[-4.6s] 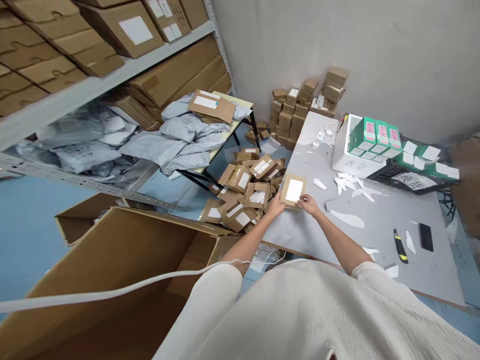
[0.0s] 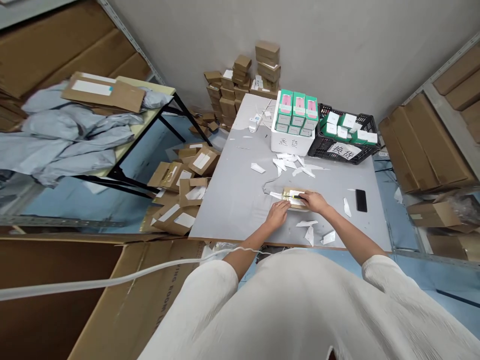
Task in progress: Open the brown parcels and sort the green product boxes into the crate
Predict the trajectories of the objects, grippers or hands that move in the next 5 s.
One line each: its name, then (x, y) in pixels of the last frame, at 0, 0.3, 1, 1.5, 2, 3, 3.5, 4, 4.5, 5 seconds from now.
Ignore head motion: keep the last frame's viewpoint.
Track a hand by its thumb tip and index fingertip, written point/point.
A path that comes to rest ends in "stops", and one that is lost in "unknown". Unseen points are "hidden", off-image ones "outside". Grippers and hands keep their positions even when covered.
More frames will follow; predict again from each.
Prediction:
black and yellow utility knife: (302, 197) (302, 197) (303, 198) (313, 197) (334, 198) (329, 199) (333, 207) (336, 203) (330, 207) (332, 205)
left hand: (283, 212)/(293, 205) (284, 212)/(293, 205) (286, 213)/(295, 204) (288, 211)/(293, 201) (290, 206)/(292, 199) (301, 208)/(306, 200) (301, 208)/(306, 200) (303, 198)/(306, 191) (304, 197)/(306, 190) (300, 201)/(306, 190)
right hand: (302, 199)/(299, 198) (302, 199)/(300, 198) (304, 200)/(302, 199) (313, 200)/(310, 199) (334, 199)/(330, 199) (327, 198)/(324, 198) (327, 209)/(327, 212) (332, 204)/(331, 206) (326, 209)/(322, 203) (328, 208)/(325, 201)

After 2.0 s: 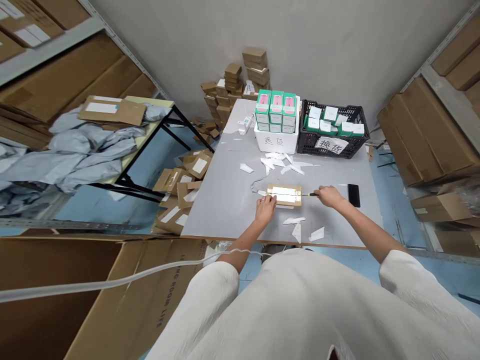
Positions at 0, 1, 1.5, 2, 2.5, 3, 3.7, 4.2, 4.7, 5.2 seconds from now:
black and yellow utility knife: (314, 194) (311, 195) (314, 203) (317, 198) (313, 204) (314, 201) (294, 188) (295, 196) (307, 193) (312, 196)
left hand: (274, 204)/(277, 197) (287, 206)/(292, 198) (287, 206)/(292, 198) (288, 195)/(292, 189) (290, 194)/(293, 188) (286, 199)/(292, 188) (280, 206)/(280, 196) (282, 198)/(279, 190) (283, 208)/(294, 193) (284, 204)/(290, 197)
right hand: (318, 195)/(315, 196) (313, 194)/(310, 195) (312, 206)/(313, 209) (317, 201)/(318, 202) (312, 206)/(308, 200) (315, 205)/(312, 198) (295, 193)/(293, 189) (293, 199)/(296, 199) (303, 194)/(305, 194) (311, 198)/(311, 199)

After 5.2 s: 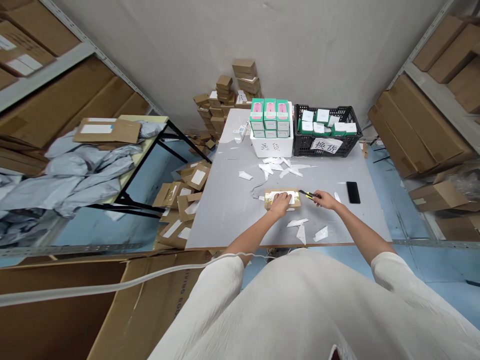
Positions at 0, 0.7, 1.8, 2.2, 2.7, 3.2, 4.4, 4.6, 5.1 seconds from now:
small brown cardboard parcel with white labels: (282, 200) (281, 202) (283, 200) (282, 201) (283, 201) (282, 202) (289, 199) (289, 199) (291, 195)
black and yellow utility knife: (312, 196) (309, 201) (313, 202) (310, 206) (310, 205) (314, 198) (307, 196) (306, 199) (313, 189)
left hand: (285, 207)/(291, 199) (283, 210)/(290, 202) (286, 200)/(291, 191) (287, 201)/(289, 193) (287, 198)/(291, 191) (287, 201)/(290, 191) (281, 207)/(271, 193) (281, 211)/(271, 195) (277, 199)/(275, 192)
right hand: (311, 198)/(312, 199) (309, 203)/(311, 205) (315, 201)/(313, 204) (311, 209)/(307, 203) (310, 208)/(306, 203) (316, 203)/(313, 197) (307, 198)/(307, 199) (306, 201)/(307, 202) (312, 190)/(311, 191)

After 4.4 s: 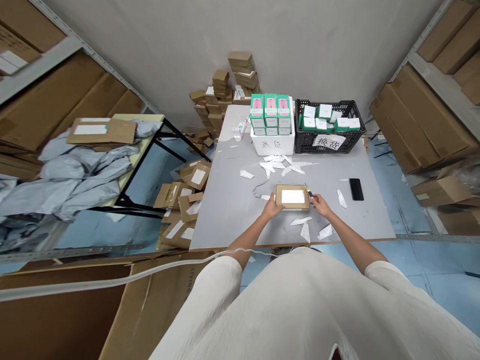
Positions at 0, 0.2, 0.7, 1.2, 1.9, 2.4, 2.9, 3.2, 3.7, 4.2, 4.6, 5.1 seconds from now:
black and yellow utility knife: (311, 194) (309, 197) (316, 187) (297, 194) (294, 192) (292, 192) (303, 191) (313, 191) (325, 193) (322, 194) (319, 191) (320, 196)
left hand: (284, 206)/(274, 191) (284, 210)/(274, 193) (280, 198)/(278, 190) (279, 199)/(280, 194) (280, 198)/(279, 189) (280, 199)/(280, 189) (279, 199)/(280, 190) (279, 199)/(280, 190) (279, 201)/(283, 192) (298, 204)/(300, 196) stops
right hand: (310, 197)/(311, 197) (309, 199)/(310, 200) (316, 188)/(314, 188) (298, 194)/(297, 196) (293, 192)/(294, 197) (292, 193)/(294, 197) (302, 193)/(306, 198) (312, 193)/(316, 197) (324, 193)/(330, 197) (325, 197)/(325, 197) (323, 192)/(320, 193) (323, 197)/(321, 199)

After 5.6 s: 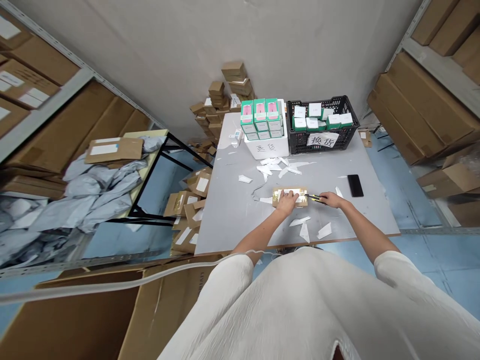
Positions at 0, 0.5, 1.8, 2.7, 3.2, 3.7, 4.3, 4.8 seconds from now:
black and yellow utility knife: (318, 198) (323, 200) (316, 189) (304, 189) (311, 194) (309, 193) (318, 198) (310, 200)
left hand: (293, 206)/(297, 198) (296, 201)/(297, 191) (295, 203)/(295, 190) (297, 203)/(285, 187) (283, 207)/(291, 194) (284, 207)/(292, 197) (289, 200)/(291, 190) (288, 197)/(290, 189)
right hand: (317, 199)/(319, 203) (322, 200)/(324, 203) (317, 193)/(316, 188) (302, 193)/(305, 193) (313, 195)/(312, 196) (311, 193)/(309, 193) (316, 200)/(319, 202) (313, 204)/(309, 199)

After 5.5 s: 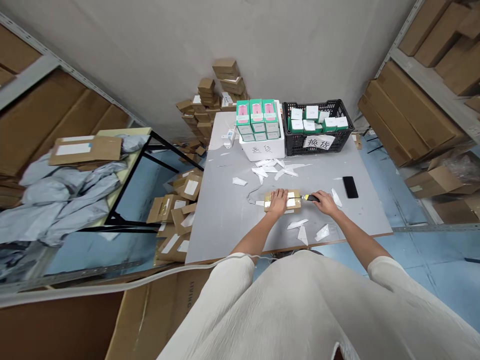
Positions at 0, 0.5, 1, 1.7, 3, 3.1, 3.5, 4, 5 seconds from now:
black and yellow utility knife: (311, 198) (314, 198) (316, 201) (319, 213) stops
left hand: (287, 200)/(288, 189) (283, 202)/(284, 192) (267, 207)/(266, 195) (270, 207)/(265, 189) (280, 226)/(283, 212) (279, 225)/(281, 211) (275, 223)/(270, 203) (275, 218)/(270, 193) (274, 222)/(268, 194)
right hand: (314, 201)/(311, 196) (316, 203)/(316, 200) (315, 205)/(318, 202) (298, 190)/(295, 183) (293, 200)/(289, 189) (296, 197)/(292, 186) (307, 195)/(308, 185) (275, 206)/(272, 205) (276, 214)/(272, 203)

